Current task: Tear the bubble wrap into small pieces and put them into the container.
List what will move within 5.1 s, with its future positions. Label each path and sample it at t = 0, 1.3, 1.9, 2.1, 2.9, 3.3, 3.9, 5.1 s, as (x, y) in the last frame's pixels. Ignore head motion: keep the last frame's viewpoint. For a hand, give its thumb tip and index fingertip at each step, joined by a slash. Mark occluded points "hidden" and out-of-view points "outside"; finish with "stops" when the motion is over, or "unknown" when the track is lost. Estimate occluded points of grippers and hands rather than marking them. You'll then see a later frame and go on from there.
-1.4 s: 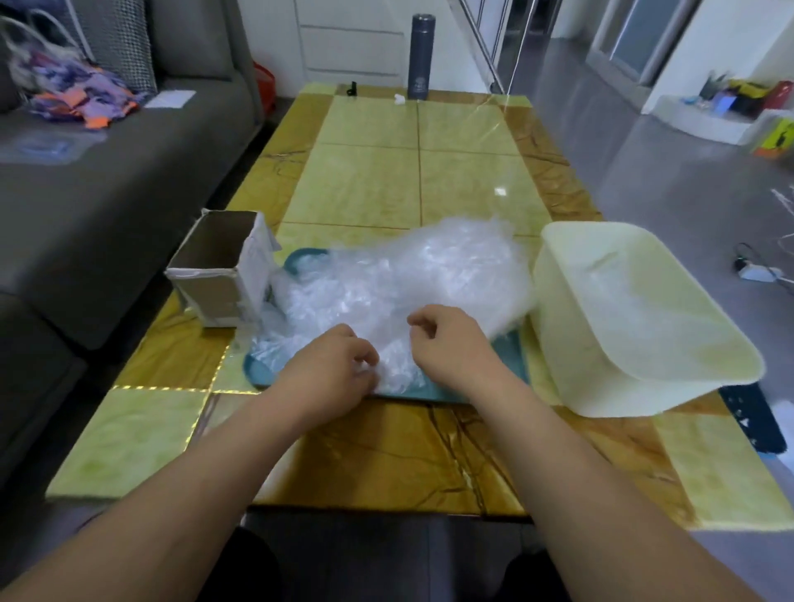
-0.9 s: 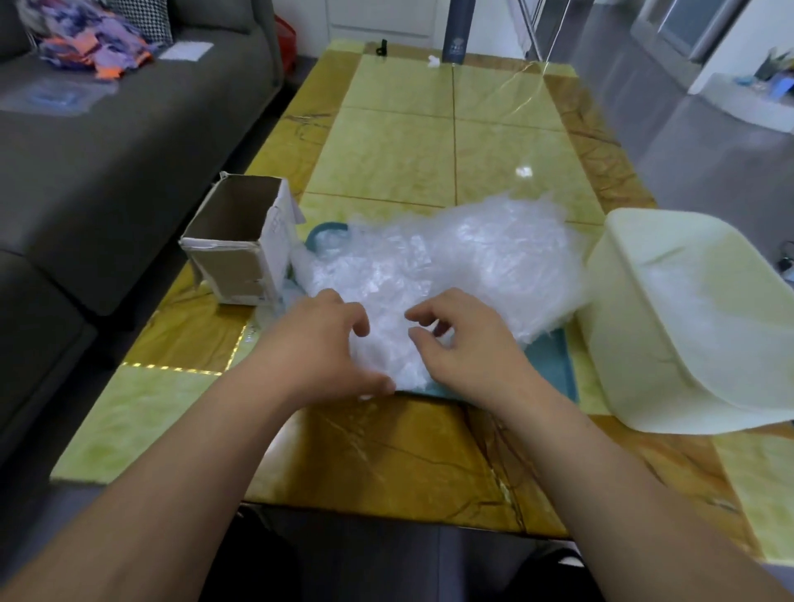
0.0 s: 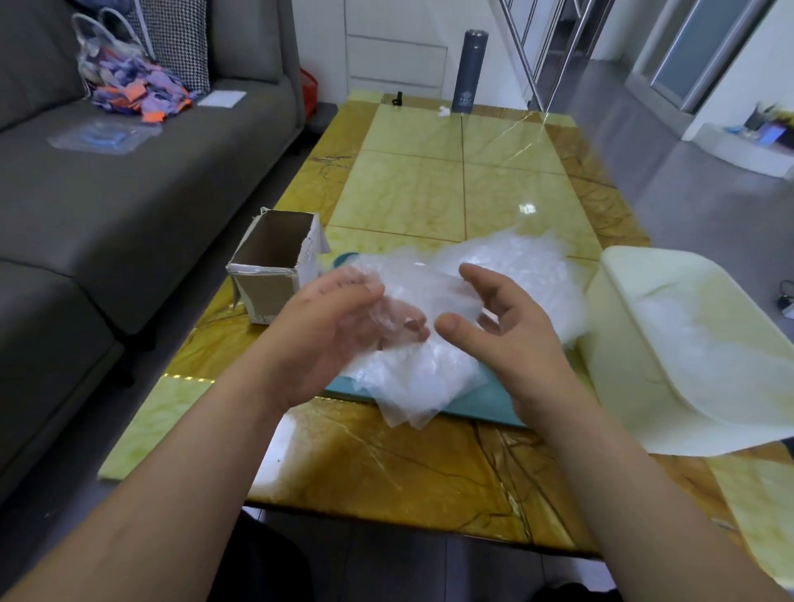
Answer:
clear plastic gloves: (399, 310) (420, 376) (500, 398) (508, 391) (487, 363) (486, 422) (437, 424) (440, 414)
left hand: (385, 288)/(393, 296) (403, 322)/(395, 328) (394, 351)/(389, 355) (427, 394)/(418, 369) (378, 305)/(382, 309) (445, 399)/(441, 381) (430, 358)/(422, 360) (428, 354)/(424, 344)
right hand: (437, 324)/(457, 274) (468, 316)/(440, 362) (512, 329)/(502, 330) (519, 320)/(507, 320) (526, 314)/(514, 319) (475, 332)/(462, 336) (453, 344)/(436, 347) (469, 344)/(447, 341)

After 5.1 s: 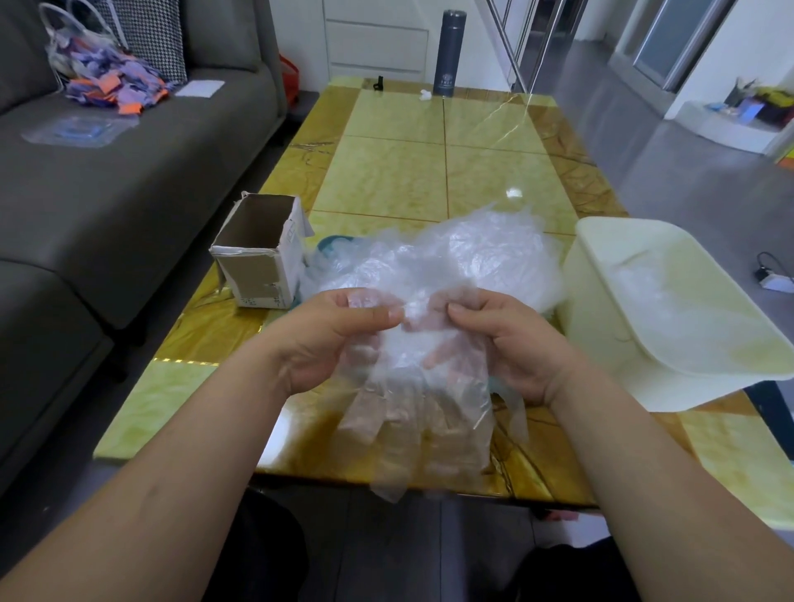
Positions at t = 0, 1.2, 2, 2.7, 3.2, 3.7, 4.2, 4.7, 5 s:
clear plastic gloves: (422, 379) (406, 345) (410, 339) (409, 344) (399, 349) (422, 376) (428, 382) (420, 375) (417, 369)
left hand: (407, 321)/(405, 315) (375, 302)/(379, 305) (384, 310)/(390, 312) (368, 300)/(373, 303) (383, 333)/(392, 328) (393, 330)/(397, 330) (398, 310)/(397, 316) (400, 313)/(395, 322) (392, 304)/(391, 314)
right hand: (447, 312)/(426, 310) (460, 313)/(449, 311) (435, 335)/(427, 341) (461, 314)/(469, 326) (458, 294)/(443, 308) (458, 315)/(445, 326) (450, 342)/(452, 334) (457, 307)/(442, 326) (456, 313)/(448, 326)

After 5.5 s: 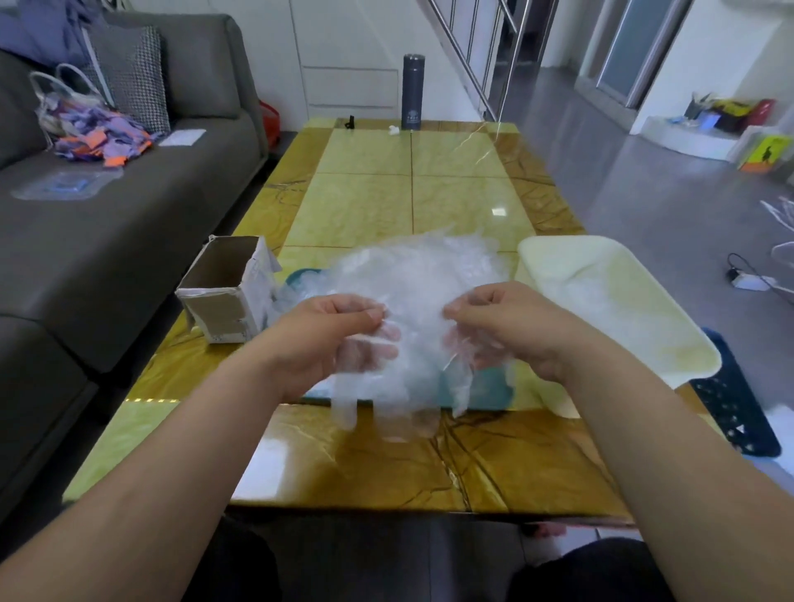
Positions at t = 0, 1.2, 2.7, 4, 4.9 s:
clear plastic gloves: (407, 341) (601, 326) (601, 326) hidden hidden
clear plastic gloves: hidden hidden hidden (354, 363) (414, 379)
left hand: (380, 320)/(389, 320) (593, 306)/(567, 306) (339, 317)/(341, 323) (329, 339)/(329, 335) (329, 365)/(349, 361)
right hand: (446, 310)/(446, 322) (574, 297)/(578, 269) (412, 342)/(382, 295) (401, 355)/(391, 336) (431, 345)/(421, 329)

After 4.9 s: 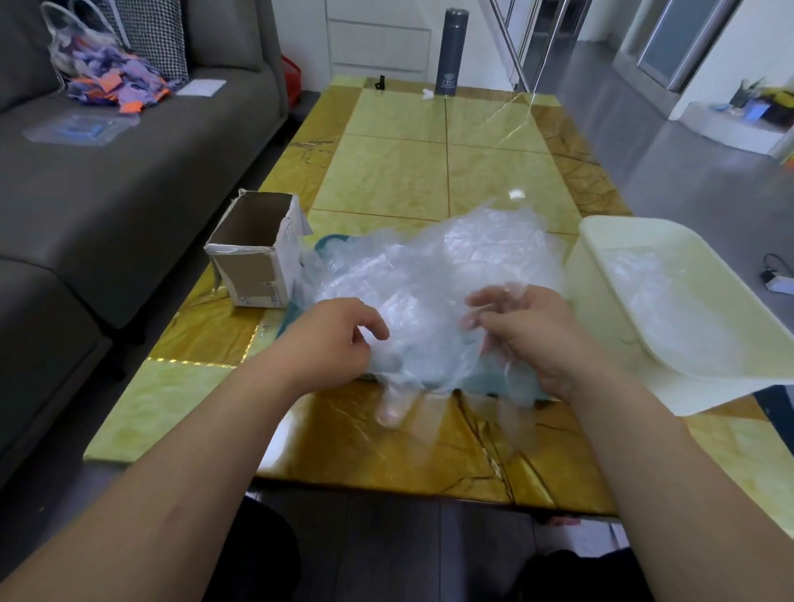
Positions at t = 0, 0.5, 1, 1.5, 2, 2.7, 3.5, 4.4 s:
clear plastic gloves: (459, 360) (480, 345) (423, 331) (418, 364) (419, 365) (414, 353) (407, 368) (419, 366)
left hand: (366, 339)/(387, 336) (386, 348)/(391, 353) (371, 291)/(387, 319) (401, 313)/(417, 320) (397, 312)/(400, 311) (396, 312)/(405, 309) (411, 312)/(385, 285) (400, 312)/(398, 306)
right hand: (480, 325)/(470, 307) (494, 286)/(483, 295) (475, 284)/(466, 282) (434, 330)/(424, 325) (438, 317)/(430, 319) (465, 282)/(425, 301) (442, 309)/(420, 316) (449, 313)/(428, 305)

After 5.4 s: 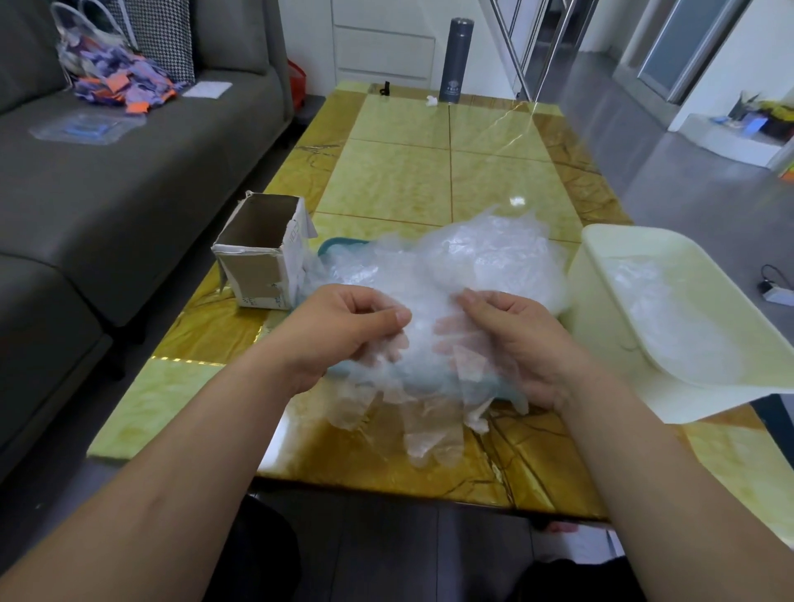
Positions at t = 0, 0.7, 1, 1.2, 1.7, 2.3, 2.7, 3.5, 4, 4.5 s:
clear plastic gloves: (422, 366) (420, 333) (424, 339) (422, 334) (416, 347) (496, 304) (672, 280) (713, 333) (680, 347) (705, 320)
left hand: (404, 317)/(402, 323) (388, 315)/(384, 324) (397, 325)/(397, 331) (391, 317)/(391, 326) (390, 321)/(394, 326) (458, 314)/(463, 311) (627, 271)/(637, 271) (675, 302)/(660, 325) (603, 292)/(615, 295) (446, 313)/(446, 308)
right hand: (460, 304)/(448, 310) (493, 315)/(478, 317) (464, 321)/(457, 327) (485, 311)/(466, 319) (470, 345)/(458, 318) (535, 243)/(525, 265) (693, 205)/(696, 228) (654, 267)/(659, 239) (612, 317)/(598, 306) (540, 235)/(523, 221)

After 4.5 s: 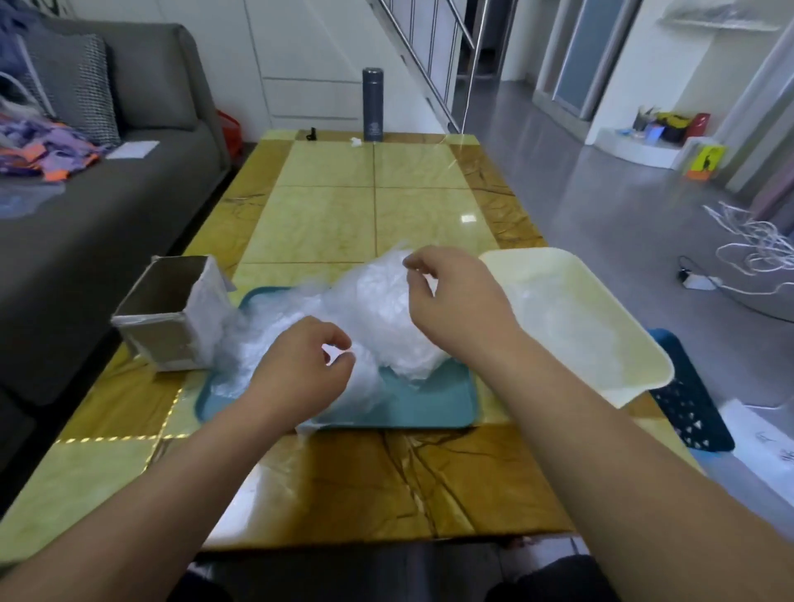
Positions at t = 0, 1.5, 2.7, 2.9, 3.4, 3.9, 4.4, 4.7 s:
clear plastic glove: hidden (332, 425) (336, 435) (324, 441) (329, 425) (328, 427) (330, 421) (331, 411)
left hand: (352, 353)/(353, 348) (303, 360)/(310, 365) (312, 386)/(305, 401) (313, 372)/(312, 387) (295, 334)/(307, 348) (318, 375)/(306, 337) (307, 374)/(299, 365) (310, 374)/(312, 385)
right hand: (418, 273)/(405, 260) (341, 354)/(353, 354) (352, 347)/(347, 351) (362, 311)/(339, 369) (345, 372)/(343, 373) (338, 369)/(326, 376) (352, 364)/(345, 370) (357, 356)/(354, 361)

